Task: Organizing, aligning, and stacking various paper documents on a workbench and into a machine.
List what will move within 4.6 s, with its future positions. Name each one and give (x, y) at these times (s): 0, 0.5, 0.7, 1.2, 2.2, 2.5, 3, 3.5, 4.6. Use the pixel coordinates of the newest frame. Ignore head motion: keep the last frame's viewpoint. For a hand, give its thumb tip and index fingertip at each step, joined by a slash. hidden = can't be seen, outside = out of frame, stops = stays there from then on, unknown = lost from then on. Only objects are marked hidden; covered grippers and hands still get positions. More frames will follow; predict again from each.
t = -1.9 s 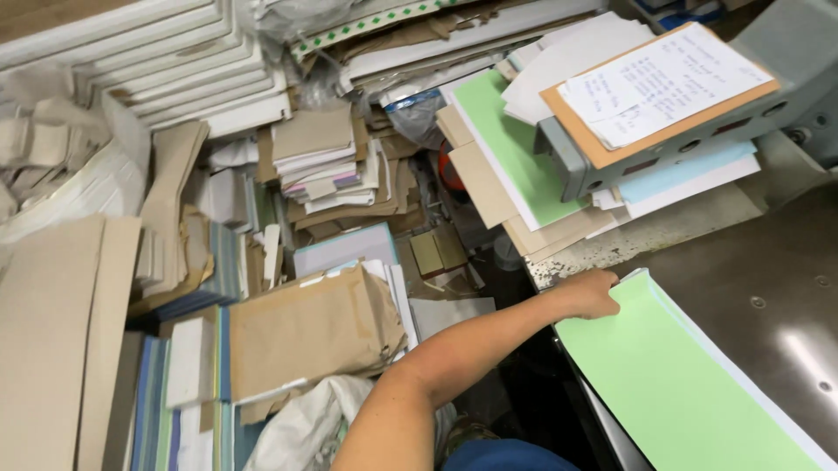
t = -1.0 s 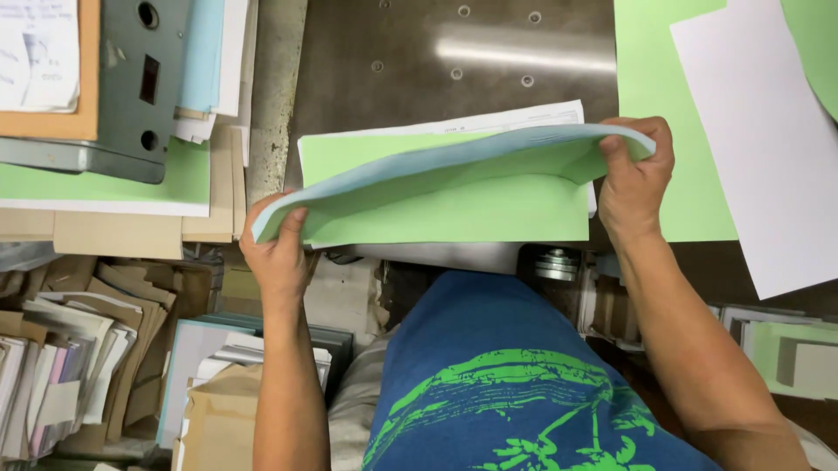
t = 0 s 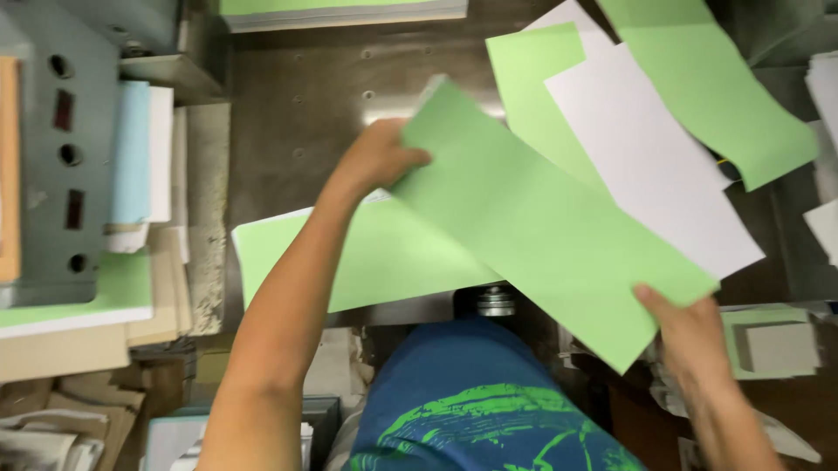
green-topped paper stack: (543, 225) (610, 228) (618, 227) (582, 232) (565, 255) (504, 164) (371, 15) outside outside
left hand: (426, 159)/(424, 146) (601, 100)/(619, 76) (592, 249)/(572, 197) (558, 355)/(525, 303) (521, 368)/(523, 350) (367, 262)/(369, 235) (190, 35)/outside (215, 16)/outside outside
right hand: (640, 287)/(646, 263) (627, 329)/(635, 318) (631, 331)/(632, 322) (655, 305)/(626, 308) (609, 167)/(589, 156) (590, 150)/(591, 110) (466, 58)/(467, 38) outside outside

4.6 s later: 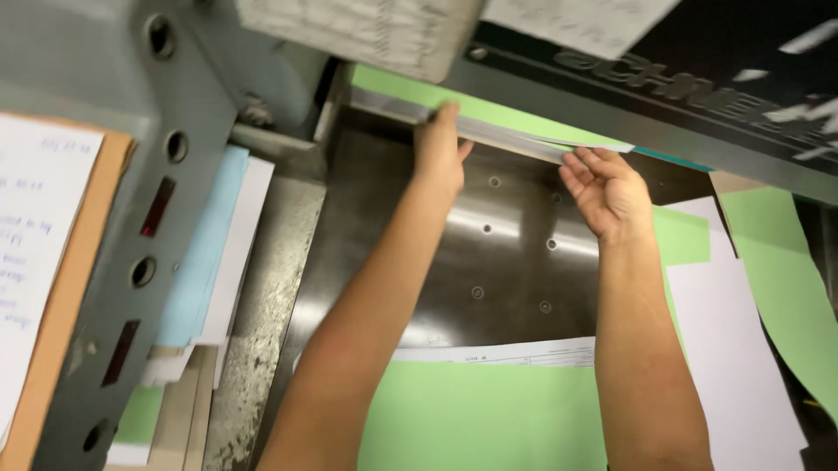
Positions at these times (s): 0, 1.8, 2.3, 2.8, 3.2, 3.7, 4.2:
green-topped paper stack: (504, 120) (471, 124) hidden hidden hidden hidden hidden
green-topped stack of printed forms: (478, 408) (478, 408) (478, 408) (453, 372) (459, 374) (450, 376) (449, 410)
left hand: (455, 102)/(454, 100) (586, 147)/(639, 94) (342, 434)/(296, 420) outside/(307, 464) outside/(314, 465) outside outside

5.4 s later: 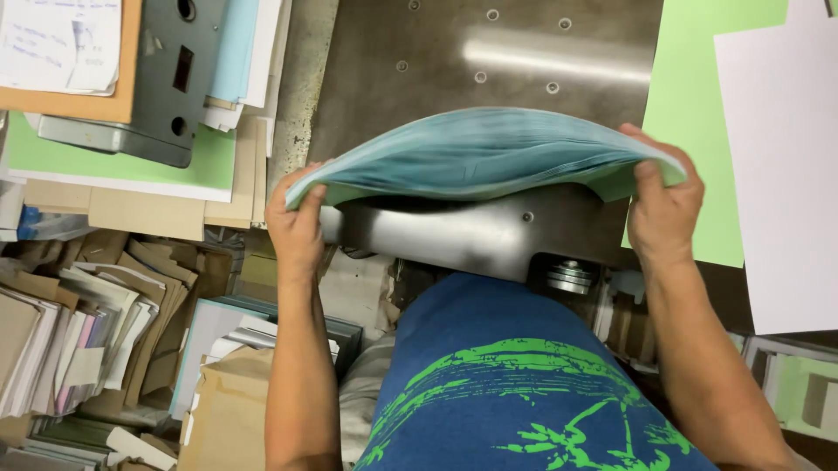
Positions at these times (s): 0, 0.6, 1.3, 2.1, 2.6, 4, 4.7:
green-topped stack of printed forms: (484, 154) (489, 169) (490, 156) (472, 153) (475, 154) (487, 149) (381, 176)
green cover sheet: hidden hidden hidden (473, 153) (477, 154) (566, 210) (551, 190)
left hand: (326, 188)/(313, 168) (335, 204)/(330, 169) (347, 193)/(322, 160) (487, 225)/(494, 187) (481, 225)/(491, 191) (441, 200)/(434, 192) (340, 162)/(318, 154)
right hand: (638, 163)/(642, 139) (643, 179)/(645, 163) (625, 167)/(631, 151) (593, 151)/(590, 145) (628, 204)/(645, 175) (672, 202)/(663, 197) (660, 198)/(658, 187)

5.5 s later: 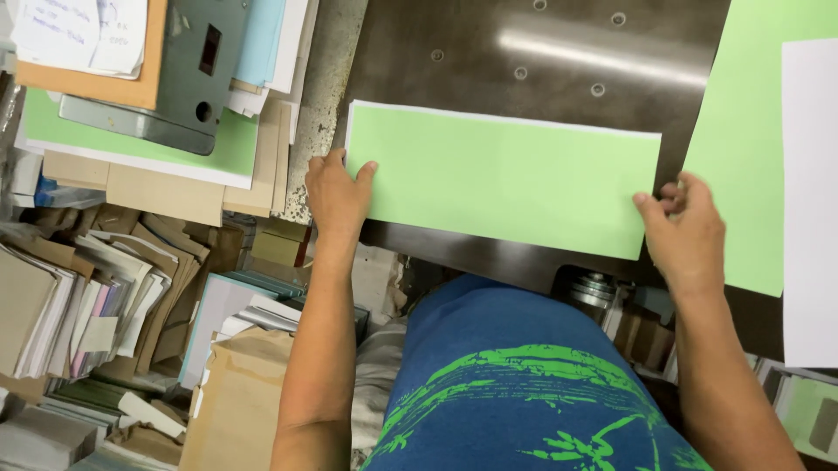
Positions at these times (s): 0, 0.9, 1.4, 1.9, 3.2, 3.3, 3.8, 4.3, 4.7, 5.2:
green-topped stack of printed forms: (501, 179) (475, 209) (509, 133) (505, 165) (515, 143) (492, 128) (455, 121) (449, 164) (448, 174) outside
left hand: (374, 167)/(341, 153) (354, 183)/(331, 171) (320, 163)/(313, 136) (340, 178)/(321, 151) (455, 47)/outside (454, 90)/(423, 26) (460, 229)/(445, 205) (409, 156)/(402, 152) (415, 130)/(415, 136) (296, 81)/(305, 52)
right hand: (640, 198)/(676, 177) (599, 189)/(605, 193) (689, 162)/(671, 149) (689, 166)/(691, 134) (581, 218)/(565, 215) (577, 221)/(561, 216) (572, 201)/(538, 199) (497, 161)/(488, 123) (447, 110)/(466, 113) (442, 52)/(429, 37)

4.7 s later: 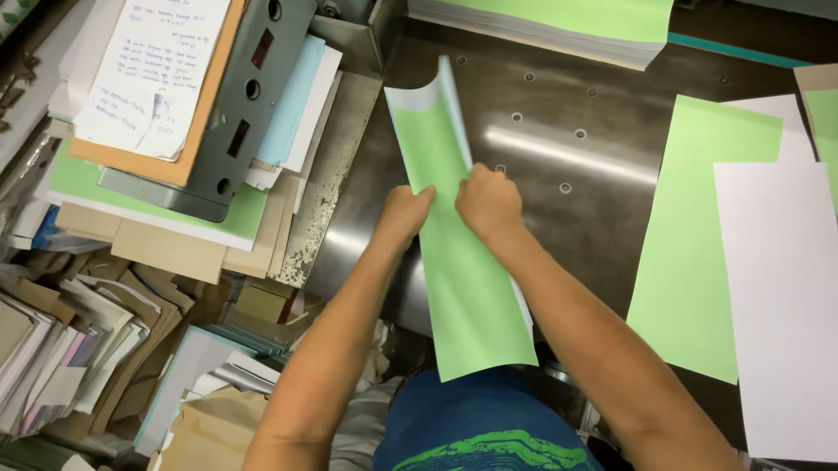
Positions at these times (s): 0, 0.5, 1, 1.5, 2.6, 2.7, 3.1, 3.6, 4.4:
green-topped stack of printed forms: (458, 235) (410, 84) (410, 143) (423, 155) (441, 248) (443, 255) (476, 240) (479, 239) (477, 233)
left hand: (433, 196)/(432, 202) (354, 149)/(362, 129) (358, 195)/(362, 167) (380, 228)/(308, 177) (435, 276)/(439, 265) (432, 277)/(436, 268) (460, 308)/(463, 303) (534, 297)/(541, 279) (540, 290)/(547, 274)
right hand: (462, 182)/(478, 186) (467, 138)/(457, 127) (469, 175)/(458, 143) (477, 199)/(467, 170) (449, 216)/(454, 175) (532, 223)/(550, 186) (576, 298)/(571, 285) (577, 276)/(565, 271) (586, 280)/(575, 269)

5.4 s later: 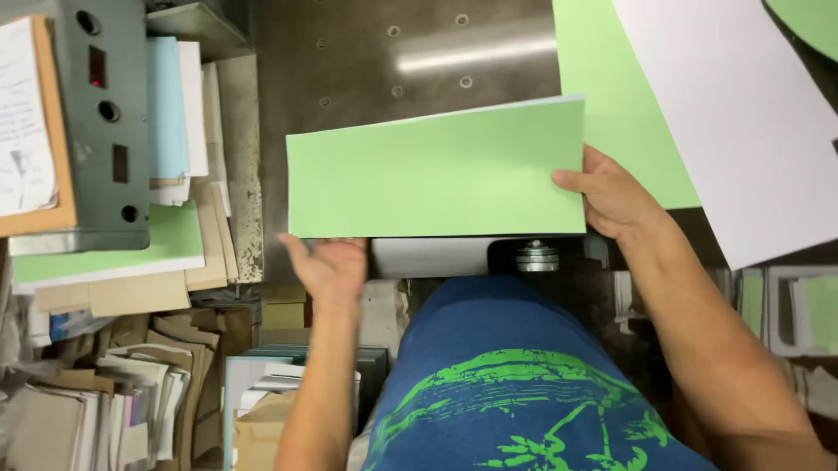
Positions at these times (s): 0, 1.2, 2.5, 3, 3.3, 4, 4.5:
green-topped stack of printed forms: (439, 174) (451, 167) (472, 152) (410, 168) (372, 206) (364, 110) outside
left hand: (284, 230)/(327, 208) (307, 209)/(296, 198) (424, 175)/(377, 145) (378, 286)/(356, 261) (345, 322)/(348, 307) (270, 192)/(273, 166) outside
right hand: (555, 175)/(542, 148) (607, 146)/(619, 140) (521, 236)/(519, 229) (470, 253)/(454, 249) (400, 283)/(390, 273) (447, 111)/(458, 78) outside

